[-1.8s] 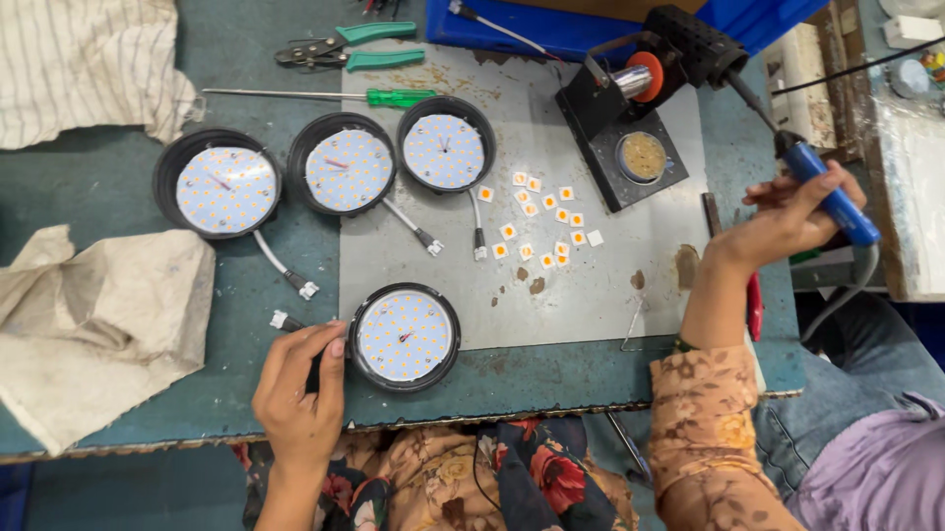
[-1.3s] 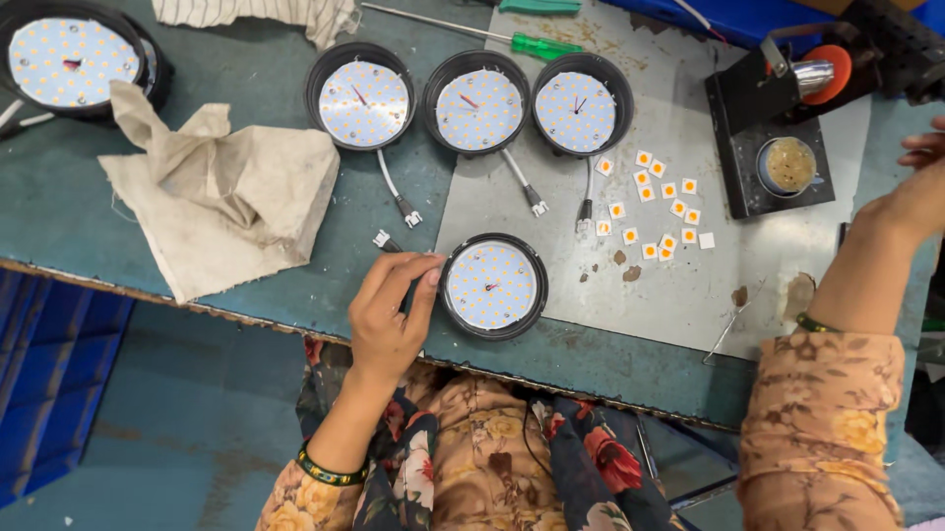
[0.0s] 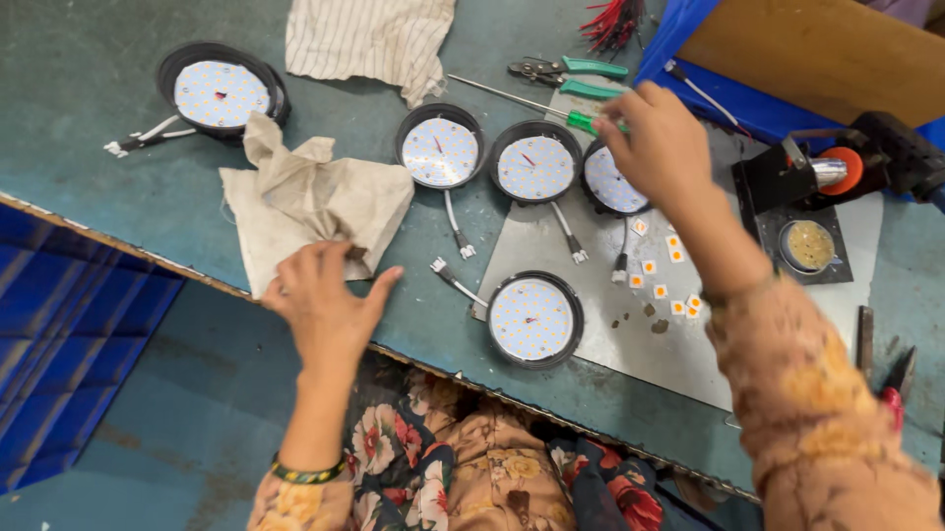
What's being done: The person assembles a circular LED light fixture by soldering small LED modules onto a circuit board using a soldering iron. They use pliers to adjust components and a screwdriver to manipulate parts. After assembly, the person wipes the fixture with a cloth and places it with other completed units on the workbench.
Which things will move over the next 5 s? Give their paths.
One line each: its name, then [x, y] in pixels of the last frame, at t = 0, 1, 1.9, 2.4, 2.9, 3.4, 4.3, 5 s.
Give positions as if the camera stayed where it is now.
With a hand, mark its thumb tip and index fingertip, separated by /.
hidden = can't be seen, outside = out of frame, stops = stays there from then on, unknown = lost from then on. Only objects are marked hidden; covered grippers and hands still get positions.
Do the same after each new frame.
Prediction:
green-handled screwdriver: [546, 109] [800, 235] [731, 377] [699, 372] [694, 363] [709, 349] [679, 386] [641, 427]
plain beige cloth: [313, 207] [522, 388] [558, 331] [576, 377] [596, 370] [576, 370] [573, 374] [570, 396]
round black LED fixture: [534, 319] [534, 319] [534, 319] [534, 319] [563, 313] [553, 311] [550, 308] [565, 331]
left hand: [391, 269]/[354, 250] [566, 356]/[577, 346] [541, 372]/[520, 275] [570, 372]/[585, 338] [595, 367]/[538, 266] [576, 368]/[545, 259] [569, 349]/[561, 265] [583, 360]/[584, 292]
right hand: [601, 126]/[613, 117] [863, 297]/[881, 281] [770, 401]/[779, 377] [729, 403]/[734, 386] [721, 395]/[729, 381] [750, 370]/[757, 353] [637, 363]/[626, 353] [594, 363]/[585, 386]

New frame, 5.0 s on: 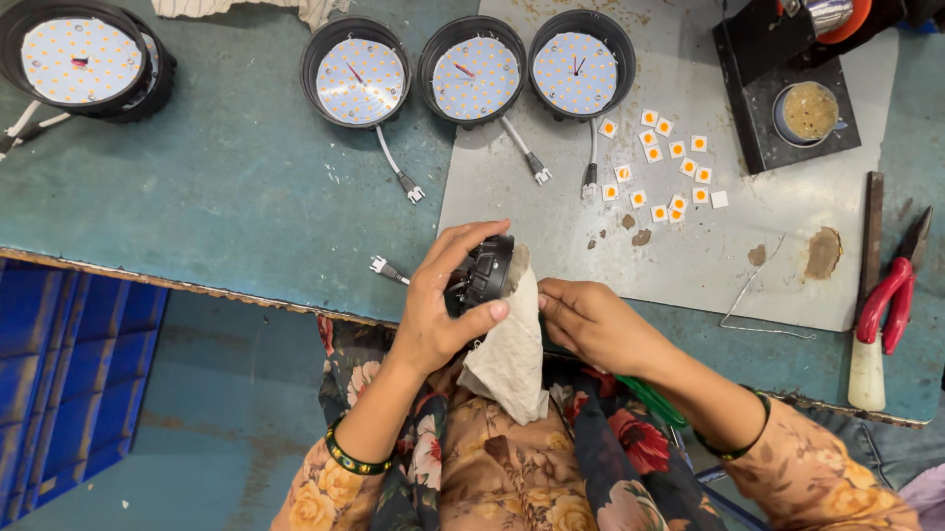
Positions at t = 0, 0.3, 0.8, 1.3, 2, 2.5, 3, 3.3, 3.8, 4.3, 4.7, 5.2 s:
green-handled screwdriver: [594, 354] [602, 351] [608, 347] [620, 347] [612, 322] [607, 331] [598, 292] [603, 302] [599, 278] [597, 249] [557, 271] [568, 294]
plain beige cloth: [509, 342] [507, 344] [508, 351] [495, 329] [488, 308] [478, 313] [469, 314] [457, 316] [464, 322] [475, 309] [477, 305] [485, 321]
round black LED fixture: [484, 277] [482, 284] [490, 292] [466, 290] [428, 292] [441, 267] [438, 274] [423, 265] [415, 252] [387, 281] [373, 286] [415, 316]
left hand: [505, 309]/[501, 227] [487, 283]/[500, 226] [509, 291]/[510, 238] [469, 262]/[501, 235] [425, 237]/[486, 212] [444, 225]/[472, 194] [426, 214]/[473, 199] [408, 203]/[457, 188] [411, 200]/[439, 175] [389, 247]/[411, 180] [371, 244]/[404, 178] [432, 296]/[447, 205]
right hand: [536, 297]/[532, 322] [541, 295]/[530, 320] [546, 297]/[541, 325] [549, 286]/[527, 306] [531, 271]/[512, 285] [525, 285]/[505, 275] [547, 308]/[502, 266] [537, 322]/[501, 290] [523, 293]/[510, 268] [551, 274]/[513, 257] [529, 264]/[511, 253] [495, 276]/[498, 256]

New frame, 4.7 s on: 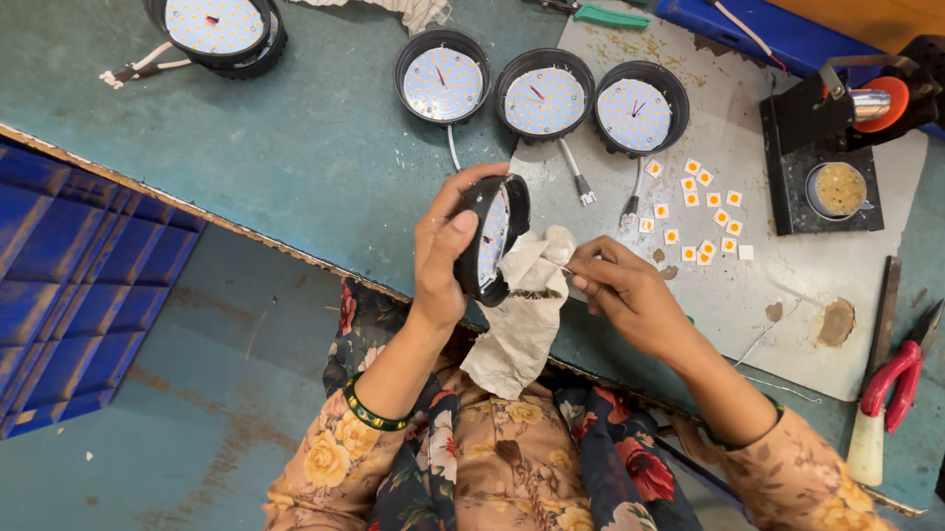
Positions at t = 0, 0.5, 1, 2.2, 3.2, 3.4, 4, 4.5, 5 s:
green-handled screwdriver: [605, 292] [617, 313] [673, 296] [683, 252] [657, 289] [645, 283] [638, 293] [658, 307] [657, 306]
plain beige cloth: [523, 310] [543, 320] [575, 301] [558, 298] [542, 301] [545, 308] [550, 311] [556, 302] [557, 308]
round black LED fixture: [492, 237] [529, 261] [499, 244] [497, 250] [499, 253] [504, 261] [512, 275] stops
left hand: [466, 219]/[498, 171] [519, 270]/[535, 200] [447, 220]/[495, 169] [471, 220]/[502, 186] [484, 257]/[506, 197] [484, 264]/[511, 205] [500, 285]/[531, 226] [495, 294]/[528, 225] [486, 299]/[526, 230]
right hand: [580, 281]/[564, 267] [553, 281]/[554, 267] [613, 272]/[619, 272] [560, 231]/[566, 233] [552, 295]/[545, 283] [550, 297]/[536, 284] [553, 304]/[542, 293] [555, 302]/[551, 295] [557, 300]/[558, 298]

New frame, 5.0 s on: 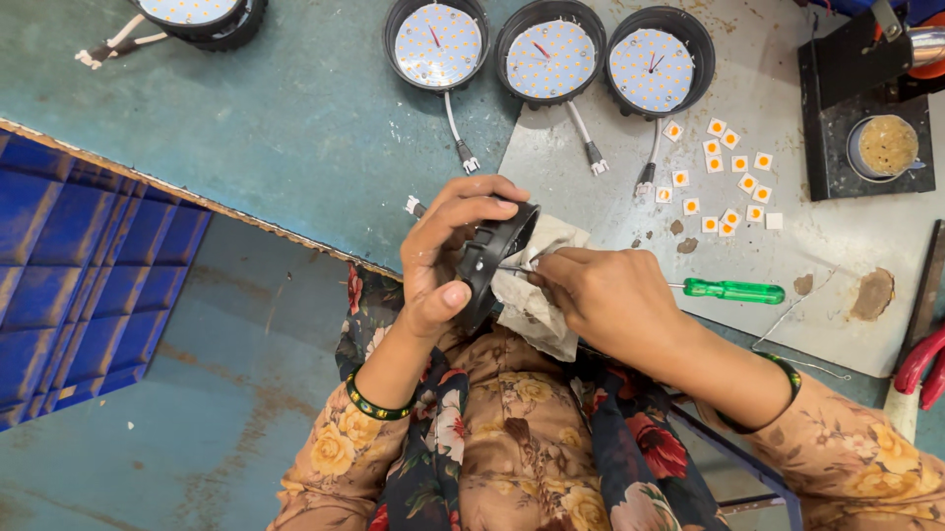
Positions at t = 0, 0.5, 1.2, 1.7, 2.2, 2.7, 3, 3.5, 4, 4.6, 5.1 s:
green-handled screwdriver: [653, 283] [634, 298] [632, 298] [574, 320] [649, 302] [653, 206] [656, 202] [545, 21] hidden hidden hidden
plain beige cloth: [534, 298] [529, 295] [526, 303] [512, 347] [554, 296] [532, 271] [525, 268] [525, 268] [525, 268] [480, 287] [512, 276]
round black LED fixture: [493, 261] [488, 266] [483, 267] [470, 255] [445, 256] [416, 251] [476, 286] [441, 260] [382, 262] [422, 272] [447, 273]
left hand: [459, 292]/[503, 212] [462, 295]/[503, 212] [463, 281]/[503, 207] [430, 273]/[478, 207] [400, 271]/[449, 196] [368, 252]/[421, 181] [470, 263]/[528, 228] [414, 215]/[472, 190] [321, 248]/[382, 186] [392, 282]/[432, 206] [428, 292]/[452, 219]
right hand: [547, 281]/[549, 279] [548, 288]/[537, 283] [548, 292]/[535, 287] [524, 324]/[497, 330] [607, 242]/[586, 242] [597, 195]/[590, 191] [593, 183]/[588, 181] [439, 25]/[469, 13] [552, 116]/[579, 72] [494, 275]/[472, 256] [488, 315]/[480, 296]

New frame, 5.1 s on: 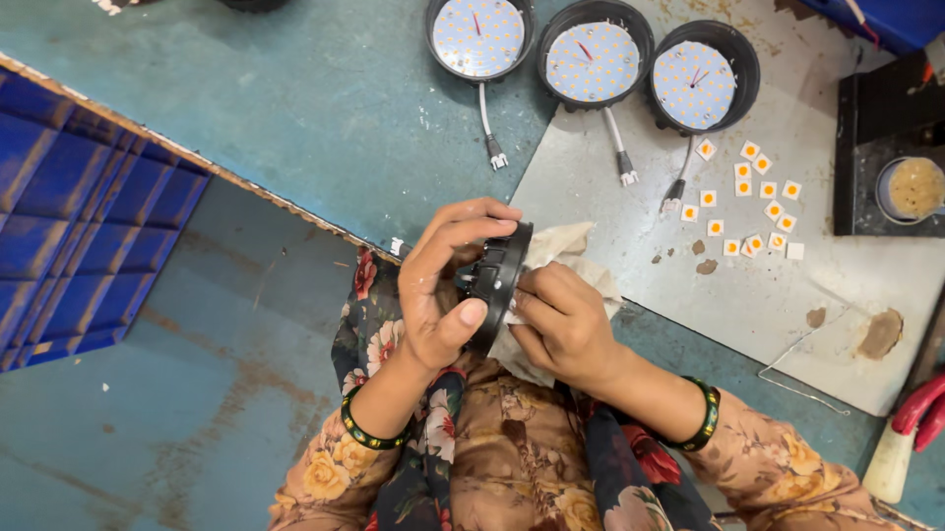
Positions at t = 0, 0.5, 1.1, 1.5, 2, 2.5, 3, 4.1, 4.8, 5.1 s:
plain beige cloth: [549, 288] [536, 297] [556, 329] [566, 314] [588, 309] [567, 306] [565, 303] [548, 336] [570, 318] [563, 302]
round black LED fixture: [495, 283] [491, 275] [467, 273] [469, 281] [465, 264] [496, 279] [517, 296] [517, 301] [488, 282] [492, 282]
left hand: [479, 303]/[502, 224] [462, 307]/[491, 224] [399, 284]/[454, 209] [404, 290]/[461, 219] [400, 278]/[453, 208] [444, 285]/[494, 215] [505, 327]/[519, 248] [498, 344]/[515, 258] [424, 285]/[477, 228] [417, 270]/[483, 214]
right hand: [514, 320]/[510, 301] [511, 333]/[490, 314] [609, 294]/[583, 266] [663, 282]/[619, 259] [628, 337]/[625, 319] [611, 295]/[629, 286] [537, 336]/[522, 321] [522, 361]/[505, 359] [604, 283]/[590, 264] [561, 310]/[592, 247]

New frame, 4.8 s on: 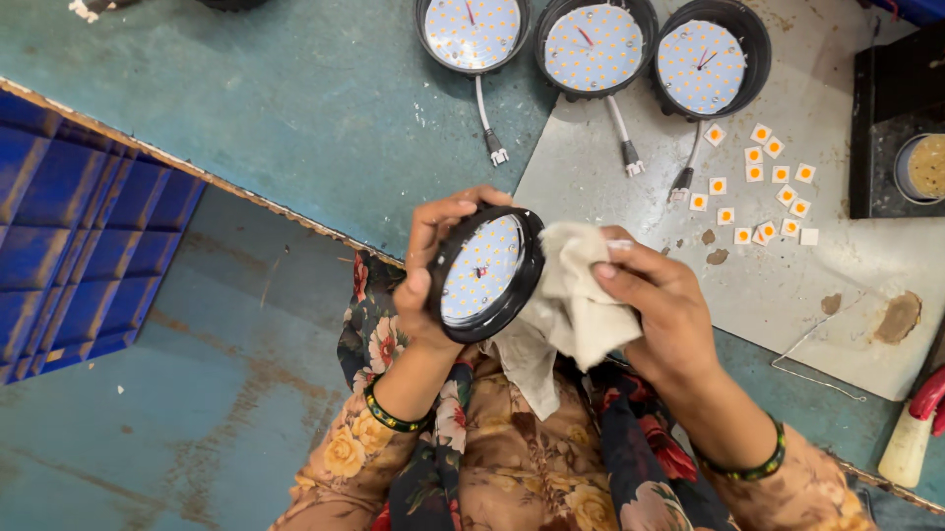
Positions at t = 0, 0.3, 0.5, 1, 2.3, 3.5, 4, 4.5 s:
plain beige cloth: [569, 307] [561, 291] [560, 278] [585, 240] [560, 281] [528, 256] [510, 298] [507, 320]
round black LED fixture: [484, 273] [489, 273] [497, 283] [486, 279] [460, 263] [454, 293] [461, 298] [461, 298]
left hand: [420, 278]/[472, 218] [412, 263]/[478, 205] [423, 286]/[482, 191] [415, 253]/[491, 195] [449, 283]/[461, 200] [475, 345]/[475, 245] [470, 366]/[478, 260] [448, 377]/[470, 272]
right hand: [604, 271]/[589, 252] [560, 299]/[590, 235] [544, 277]/[581, 214] [606, 228]/[613, 200] [663, 195]/[698, 138] [525, 304]/[501, 284] [527, 333]/[501, 311] [517, 347]/[500, 330]

